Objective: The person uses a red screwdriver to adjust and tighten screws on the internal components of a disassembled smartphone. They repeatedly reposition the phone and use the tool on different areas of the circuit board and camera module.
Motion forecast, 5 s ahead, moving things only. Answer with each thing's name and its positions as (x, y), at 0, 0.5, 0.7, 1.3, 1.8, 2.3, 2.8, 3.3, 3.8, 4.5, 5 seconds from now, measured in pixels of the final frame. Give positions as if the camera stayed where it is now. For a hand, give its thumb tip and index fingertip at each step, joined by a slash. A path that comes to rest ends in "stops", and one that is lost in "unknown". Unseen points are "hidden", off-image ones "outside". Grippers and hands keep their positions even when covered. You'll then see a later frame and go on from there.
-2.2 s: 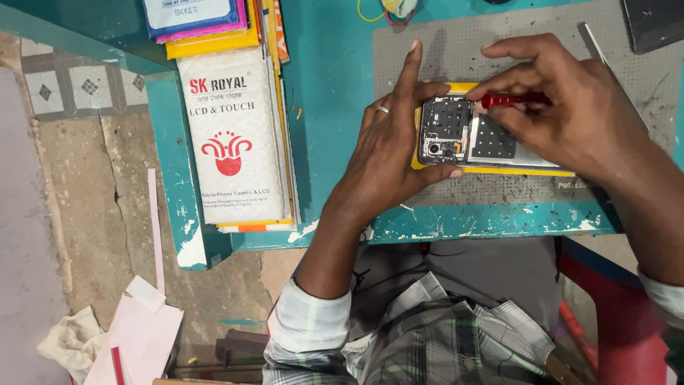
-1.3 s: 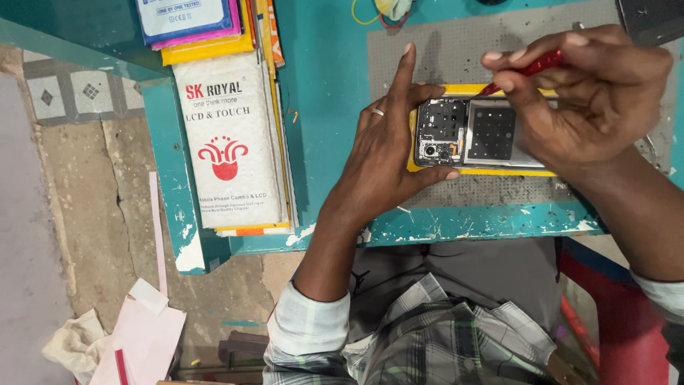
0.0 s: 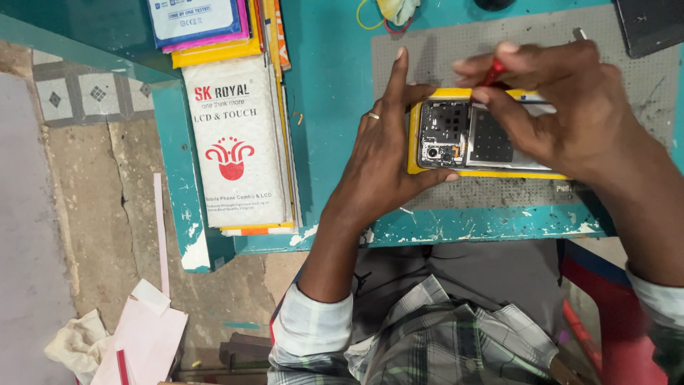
red screwdriver: (492, 74) (494, 66) (486, 81) (493, 72) (489, 63) outside hidden hidden hidden (636, 76) (527, 253)
left hand: (458, 181)/(397, 55) (457, 182)/(395, 56) (456, 181)/(395, 54) (456, 181)/(396, 56) (453, 179)/(389, 54) (451, 179)/(388, 62) (452, 187)/(369, 82) (441, 196)/(357, 110) (441, 197)/(357, 109) (443, 201)/(360, 114) (473, 243)/(476, 229)
right hand: (480, 103)/(507, 57) (484, 100)/(526, 44) (482, 102)/(522, 43) (479, 94)/(508, 39) (502, 78)/(531, 35) (654, 11)/(662, 21) (624, 20)/(627, 38) (634, 27)/(642, 36) (633, 33)/(643, 32) (603, 99)/(620, 77) (520, 247)/(535, 220)

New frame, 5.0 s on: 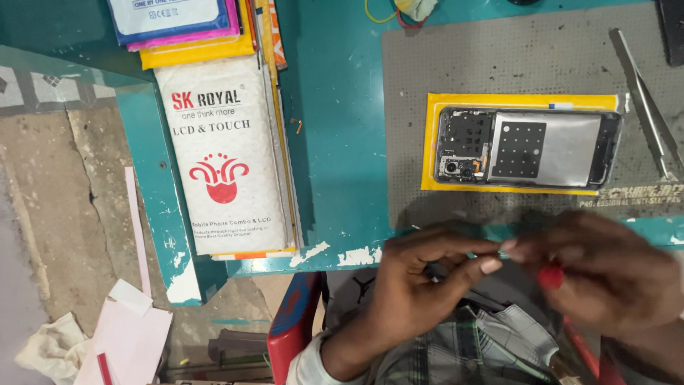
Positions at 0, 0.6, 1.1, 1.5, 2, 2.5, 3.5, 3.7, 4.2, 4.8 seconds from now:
red screwdriver: (550, 275) (555, 251) (564, 141) (559, 162) (551, 159) (545, 155) (539, 144) (575, 152) (560, 244) (572, 211)
left hand: (492, 264)/(495, 248) (487, 269)/(487, 260) (450, 204)/(441, 202) (442, 202)/(441, 199) (432, 181)/(439, 147) (424, 199)/(439, 158) (419, 231)/(427, 216) (444, 199)/(439, 184) (491, 186)/(485, 181) (491, 186)/(488, 178)
right hand: (542, 267)/(560, 240) (549, 268)/(555, 228) (537, 202)/(556, 129) (538, 212)/(551, 139) (529, 211)/(542, 138) (524, 211)/(534, 154) (517, 192)/(541, 125) (562, 193)/(573, 130) (567, 237)/(574, 180) (576, 200)/(582, 152)

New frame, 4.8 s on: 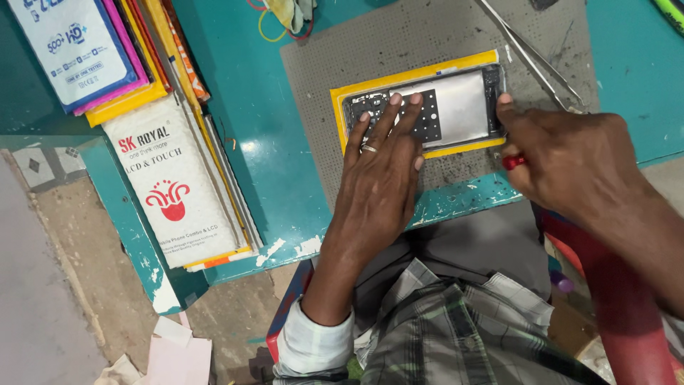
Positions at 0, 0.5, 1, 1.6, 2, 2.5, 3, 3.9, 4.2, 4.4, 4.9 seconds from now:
red screwdriver: (514, 161) (513, 129) (534, 93) (554, 164) (538, 194) (527, 188) (480, 160) (373, 149) (372, 150) (364, 144) (381, 130)
left hand: (415, 155)/(415, 149) (417, 154)/(418, 145) (418, 153)/(415, 151) (422, 235)/(421, 230) (442, 236)/(443, 229) (444, 236)/(444, 229) (398, 195)/(396, 187) (366, 183)/(362, 149) (364, 183)/(361, 147) (376, 182)/(360, 151) (494, 205)/(467, 162)
right hand: (517, 150)/(507, 104) (517, 115)/(510, 66) (503, 113)/(498, 55) (533, 181)/(532, 144) (559, 185)/(558, 183) (540, 203)/(549, 171) (451, 182)/(462, 137) (385, 166)/(362, 128) (381, 163)/(356, 128) (382, 163)/(353, 132) (400, 151)/(383, 117)

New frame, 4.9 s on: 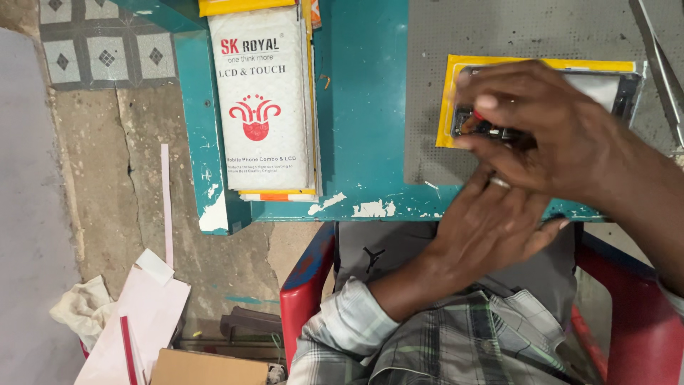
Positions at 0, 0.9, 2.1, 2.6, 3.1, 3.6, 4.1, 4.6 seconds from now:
red screwdriver: (478, 115) (489, 126) outside (648, 69) (572, 140) (503, 204) (556, 209) (626, 216)
left hand: (564, 222)/(548, 174) (560, 216)/(535, 176) (439, 142)/(421, 108) (439, 140)/(422, 107) (438, 154)/(428, 136) (485, 195)/(495, 189) (475, 190)/(480, 187) (489, 201)/(491, 197)
right hand: (483, 145)/(494, 102) (471, 145)/(494, 99) outside unknown

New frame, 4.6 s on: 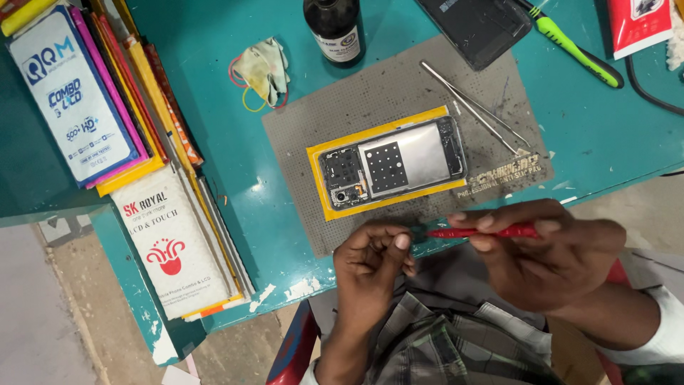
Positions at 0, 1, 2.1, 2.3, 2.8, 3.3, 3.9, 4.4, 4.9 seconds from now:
red screwdriver: (486, 231) (483, 221) (336, 171) (323, 171) (332, 163) (330, 157) (336, 148) (345, 152) (329, 160)
left hand: (403, 240)/(405, 235) (406, 247)/(408, 243) (335, 205)/(285, 196) (333, 188)/(288, 172) (333, 186)/(295, 167) (334, 189)/(294, 169) (331, 188)/(294, 167) (331, 189)/(294, 166) (333, 182)/(324, 159)
right hand: (480, 237)/(525, 216) (475, 232)/(516, 208) (359, 196)/(342, 147) (336, 184)/(310, 155) (343, 173)/(320, 148) (343, 173)/(322, 150) (345, 172)/(329, 140) (346, 176)/(354, 153) (336, 179)/(332, 150)

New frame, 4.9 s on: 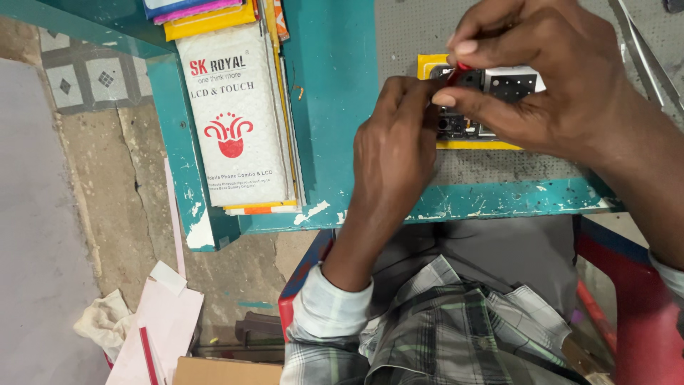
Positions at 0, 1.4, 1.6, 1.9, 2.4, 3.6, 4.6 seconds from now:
red screwdriver: (457, 73) (549, 52) (638, 103) (614, 129) (614, 129) (534, 23) (424, 48)
disassembled smartphone: (517, 103) (517, 103) (517, 103) (516, 100) (471, 95) stops
yellow padded packet: (508, 145) (508, 145) (508, 145) (508, 145) (470, 139) stops
left hand: (425, 111)/(430, 79) (448, 116)/(426, 113) (405, 122)/(375, 98) (407, 140)/(375, 111) (469, 192)/(436, 160) (396, 109)/(359, 80) (380, 95)/(349, 37)
right hand: (449, 102)/(472, 59) (558, 105)/(556, 67) (622, 98)/(615, 97) (577, 158)/(604, 115) (563, 124)/(586, 74) (471, 47)/(494, 43) (405, 70)/(430, 10)

